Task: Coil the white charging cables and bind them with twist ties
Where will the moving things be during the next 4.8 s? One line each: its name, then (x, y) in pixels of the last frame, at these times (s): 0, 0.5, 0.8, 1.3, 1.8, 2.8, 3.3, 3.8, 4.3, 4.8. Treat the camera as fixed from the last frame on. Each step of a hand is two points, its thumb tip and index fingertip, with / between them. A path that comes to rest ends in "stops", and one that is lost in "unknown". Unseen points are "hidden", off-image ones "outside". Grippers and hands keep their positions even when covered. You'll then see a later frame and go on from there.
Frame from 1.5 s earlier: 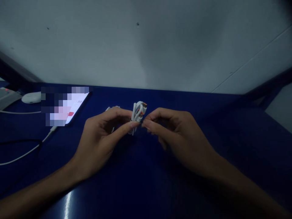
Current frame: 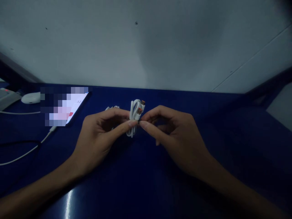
white USB charging cable: (135, 118) (135, 118) (135, 119) (134, 119) (134, 122) (128, 126) (123, 122) (110, 113) (115, 121) (115, 121)
black twist tie: (138, 122) (139, 121) (139, 124) (138, 122) (137, 124) (135, 131) (135, 133) (137, 136) (137, 124) (136, 125)
left hand: (139, 123)/(140, 119) (141, 123)/(140, 119) (139, 125)/(141, 119) (139, 123)/(141, 118) (141, 130)/(142, 122) (139, 116)/(144, 126) (129, 111)/(144, 115) (112, 98)/(117, 108) (131, 112)/(129, 121) (136, 116)/(125, 134)
right hand: (139, 123)/(140, 126) (147, 120)/(142, 125) (139, 123)/(143, 135) (139, 121)/(144, 134) (141, 119)/(142, 132) (134, 131)/(142, 142) (131, 131)/(140, 144) (134, 134)/(143, 144) (141, 125)/(141, 134) (138, 126)/(140, 141)

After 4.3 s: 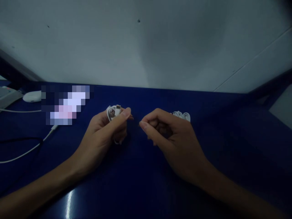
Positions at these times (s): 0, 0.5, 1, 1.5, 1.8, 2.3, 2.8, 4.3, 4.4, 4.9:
white USB charging cable: (116, 120) (116, 120) (117, 120) (115, 119) (114, 117) (114, 117) (114, 118) (105, 111) (110, 115) (113, 117)
left hand: (132, 111)/(130, 120) (136, 116)/(126, 134) (134, 118)/(126, 131) (132, 118)/(126, 129) (132, 117)/(126, 128) (131, 115)/(125, 127) (131, 115)/(124, 128) (126, 108)/(118, 123) (127, 109)/(119, 123) (129, 114)/(125, 125)
right hand: (142, 125)/(142, 134) (139, 125)/(140, 141) (137, 125)/(144, 140) (137, 125)/(144, 141) (136, 125)/(143, 139) (136, 122)/(143, 138) (138, 122)/(137, 138) (148, 119)/(151, 134) (152, 116)/(153, 129) (139, 121)/(141, 135)

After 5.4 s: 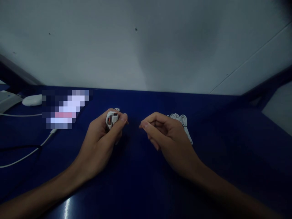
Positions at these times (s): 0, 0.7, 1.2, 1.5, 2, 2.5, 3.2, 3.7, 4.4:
white USB charging cable: (112, 120) (114, 122) (117, 125) (114, 122) (118, 127) (113, 122) stops
left hand: (129, 115)/(124, 126) (132, 119)/(129, 130) (133, 123)/(130, 132) (130, 120)/(128, 130) (132, 123)/(129, 133) (131, 119)/(128, 129) (131, 120)/(125, 134) (131, 121)/(128, 134) (131, 120)/(127, 132)
right hand: (140, 122)/(141, 133) (139, 122)/(141, 135) (139, 120)/(140, 138) (137, 126)/(141, 143) (139, 123)/(143, 141) (136, 126)/(139, 144) (135, 125)/(137, 143) (138, 121)/(139, 140) (143, 116)/(138, 134)

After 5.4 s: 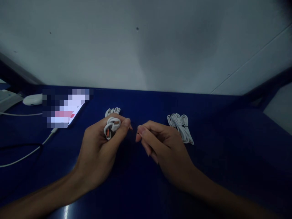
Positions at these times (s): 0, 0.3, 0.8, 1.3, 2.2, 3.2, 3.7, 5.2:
white USB charging cable: (112, 128) (111, 128) (110, 125) (112, 126) (116, 131) (132, 137) (133, 134) (134, 135)
left hand: (131, 121)/(130, 133) (130, 121)/(129, 131) (131, 117)/(130, 129) (131, 120)/(129, 130) (120, 109)/(129, 115) (135, 124)/(143, 133) (138, 125)/(143, 124) (131, 119)/(138, 118)
right hand: (137, 126)/(137, 146) (137, 127)/(138, 147) (140, 125)/(140, 144) (139, 125)/(138, 141) (155, 117)/(149, 128) (136, 131)/(140, 126) (134, 132)/(138, 131) (135, 124)/(140, 132)

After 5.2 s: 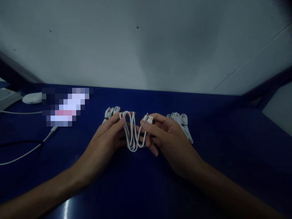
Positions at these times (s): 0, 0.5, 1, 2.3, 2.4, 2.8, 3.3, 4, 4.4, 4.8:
white USB charging cable: (134, 132) (134, 130) (134, 128) (134, 134) (133, 132) (134, 134) (134, 135) (134, 135) (133, 138) (134, 139)
left hand: (131, 116)/(138, 116) (136, 122)/(142, 111) (144, 124)/(148, 114) (134, 119)/(140, 117) (132, 117)/(138, 115) (134, 119)/(141, 122) (132, 120)/(142, 121) (138, 120)/(138, 130) (135, 122)/(140, 129) (138, 125)/(145, 126)
right hand: (136, 121)/(141, 129) (139, 121)/(144, 126) (136, 127)/(140, 124) (135, 130)/(131, 124) (135, 129)/(131, 122) (136, 129)/(140, 125) (135, 130)/(136, 130) (136, 131)/(144, 143) (131, 136)/(145, 143) (133, 134)/(144, 140)

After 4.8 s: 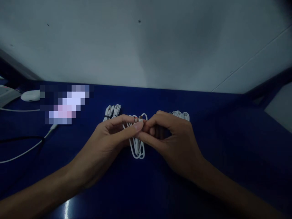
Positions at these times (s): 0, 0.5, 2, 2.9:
left hand: (140, 123)/(148, 124) (139, 123)/(149, 122) (136, 119)/(141, 117) (137, 119)/(148, 124)
right hand: (134, 132)/(147, 139) (137, 132)/(137, 141) (138, 127)/(138, 124) (138, 125)/(138, 128)

